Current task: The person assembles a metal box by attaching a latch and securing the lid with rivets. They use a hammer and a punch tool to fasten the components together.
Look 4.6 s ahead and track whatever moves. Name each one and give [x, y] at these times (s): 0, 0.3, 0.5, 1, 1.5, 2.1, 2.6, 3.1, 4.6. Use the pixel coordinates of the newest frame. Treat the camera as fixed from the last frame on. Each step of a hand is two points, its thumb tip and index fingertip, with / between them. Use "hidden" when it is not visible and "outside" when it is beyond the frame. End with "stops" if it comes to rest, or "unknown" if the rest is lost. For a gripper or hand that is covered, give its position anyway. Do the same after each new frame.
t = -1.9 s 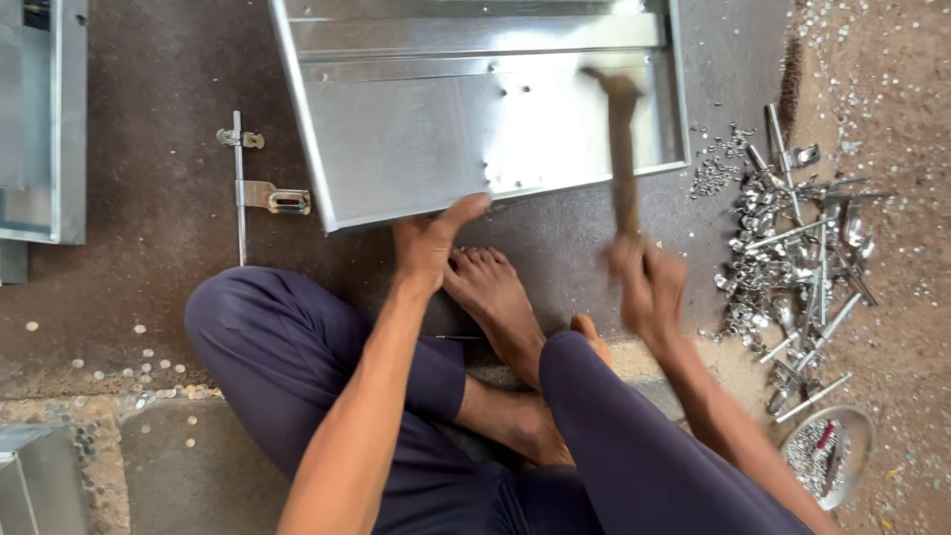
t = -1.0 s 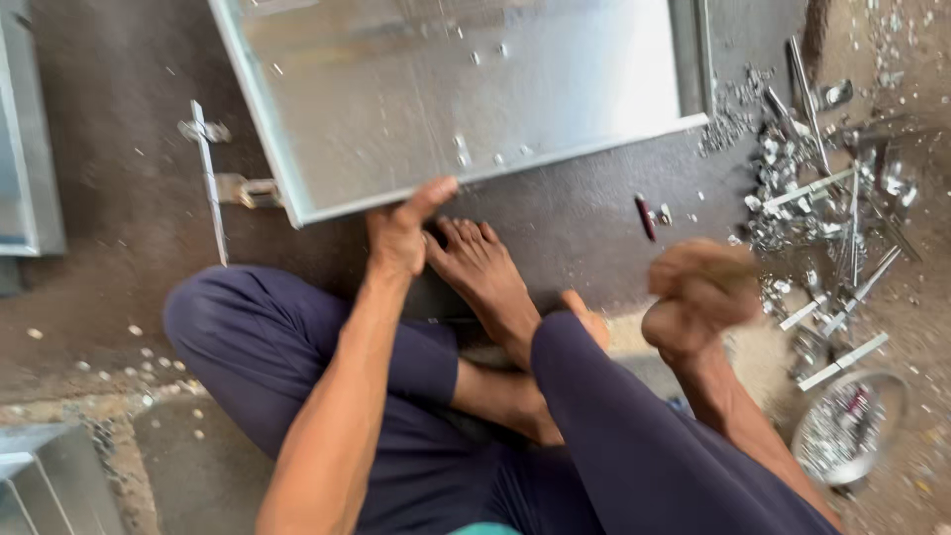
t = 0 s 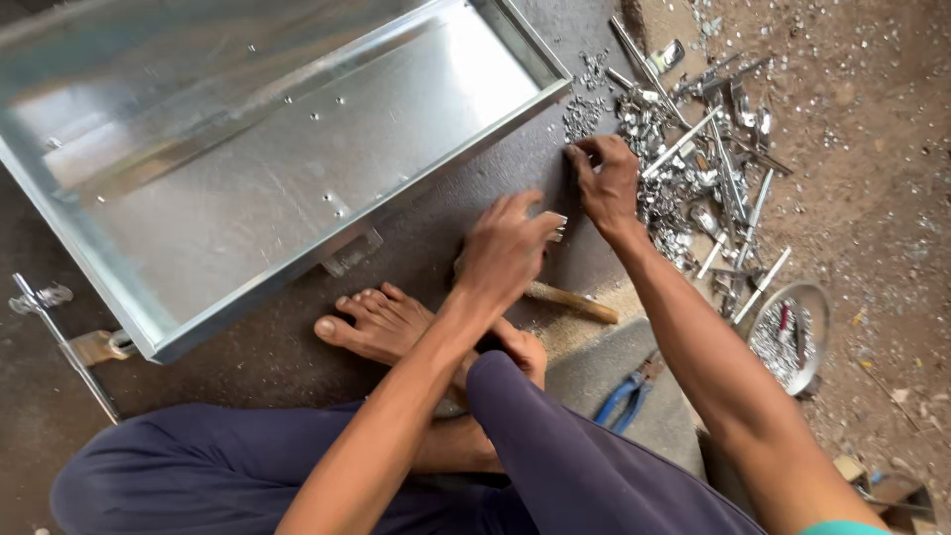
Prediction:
shallow sheet-metal box lid: [275, 141] [275, 141] [275, 141] [275, 141] [275, 141] [275, 141] [225, 102] [156, 42] [257, 123]
small metal latch bracket: [556, 227] [354, 240] [413, 246] [403, 267] [389, 300] [394, 318] [372, 298] [134, 65] hidden
left hand: [546, 225]/[554, 223] [347, 223]/[340, 205] [420, 252]/[402, 216] [422, 269]/[425, 256] [413, 297]/[417, 288] [406, 315]/[404, 307] [292, 230]/[272, 173] [102, 38]/[35, 14] [242, 237]/[257, 230]
right hand: [577, 149]/[581, 145] [569, 104]/[566, 91] [551, 95]/[554, 91] [447, 263]/[445, 255] [443, 273]/[437, 258] [434, 304]/[431, 291] [421, 275]/[408, 257] [212, 91]/[210, 56] [317, 192]/[325, 198]

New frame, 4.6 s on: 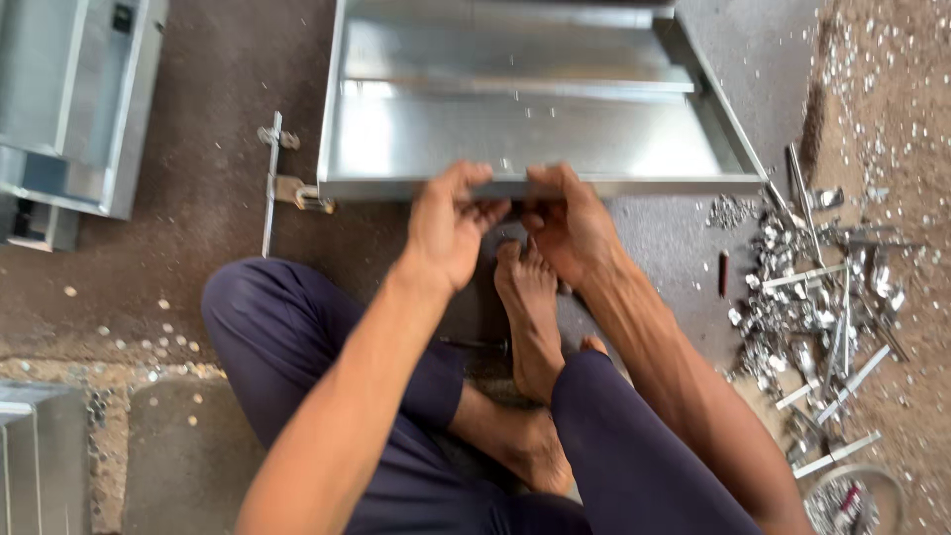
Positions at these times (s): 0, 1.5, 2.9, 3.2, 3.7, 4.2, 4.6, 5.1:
shallow sheet-metal box lid: [528, 101] [521, 154] [566, 98] [551, 115] [542, 124] [542, 127] [542, 133] [553, 132]
wooden-handled hammer: hidden [550, 250] [626, 290] [626, 290] [626, 290] [624, 278] [599, 261] [621, 315]
left hand: [474, 174]/[477, 175] [490, 256]/[479, 239] [481, 123]/[501, 129] [490, 186]/[494, 193] [388, 144]/[388, 170] [447, 189]/[420, 192] [442, 199]/[417, 197] [442, 196]/[421, 183]
right hand: [544, 168]/[542, 177] [588, 314]/[596, 340] [495, 187]/[497, 161] [540, 245]/[543, 206] [630, 328]/[656, 303] [638, 341]/[628, 334] [625, 323]/[626, 347] [644, 344]/[633, 375]

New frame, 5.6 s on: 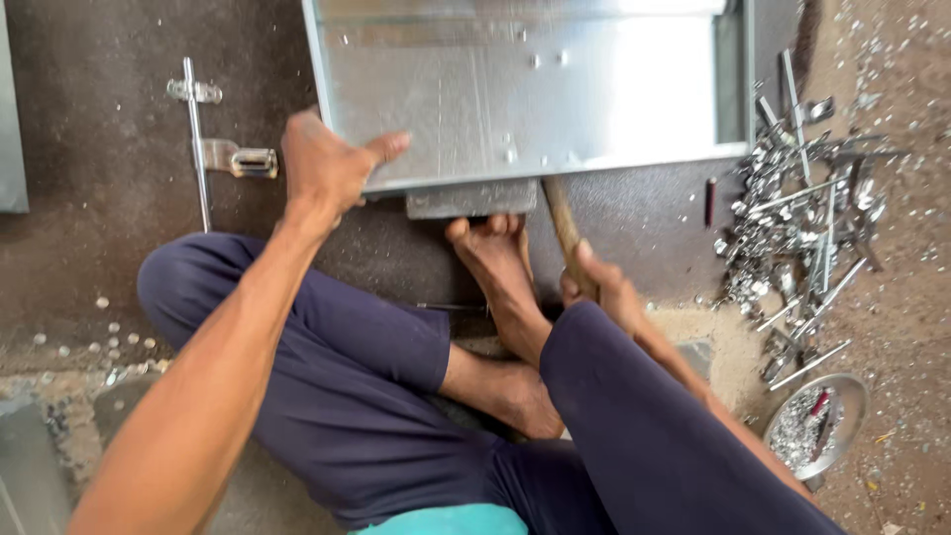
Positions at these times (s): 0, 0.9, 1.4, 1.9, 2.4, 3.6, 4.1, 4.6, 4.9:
shallow sheet-metal box lid: [532, 62] [528, 75] [530, 75] [517, 22] outside [473, 92] stops
wooden-handled hammer: [568, 235] [549, 218] [557, 231] [621, 255] [640, 229] stops
small metal latch bracket: hidden hidden hidden hidden outside [371, 157] [371, 157] hidden hidden
latch rod with hasp: [201, 150] [201, 150] [201, 150] [201, 150] [201, 150] [242, 119] [465, 97] [395, 57] [401, 60]
left hand: [399, 137]/[367, 126] [405, 129]/[365, 110] [407, 132]/[368, 104] [405, 135]/[345, 118] outside [256, 91]/[248, 81] [559, 137]/[558, 131] [448, 85]/[450, 72] [464, 94]/[456, 84]
right hand: [581, 240]/[571, 283] [593, 271]/[581, 295] [591, 279]/[586, 292] [628, 307]/[629, 311] [596, 265]/[600, 237] [716, 91]/[717, 92] [699, 75]/[700, 75] [558, 57]/[556, 52] [471, 54]/[473, 52]

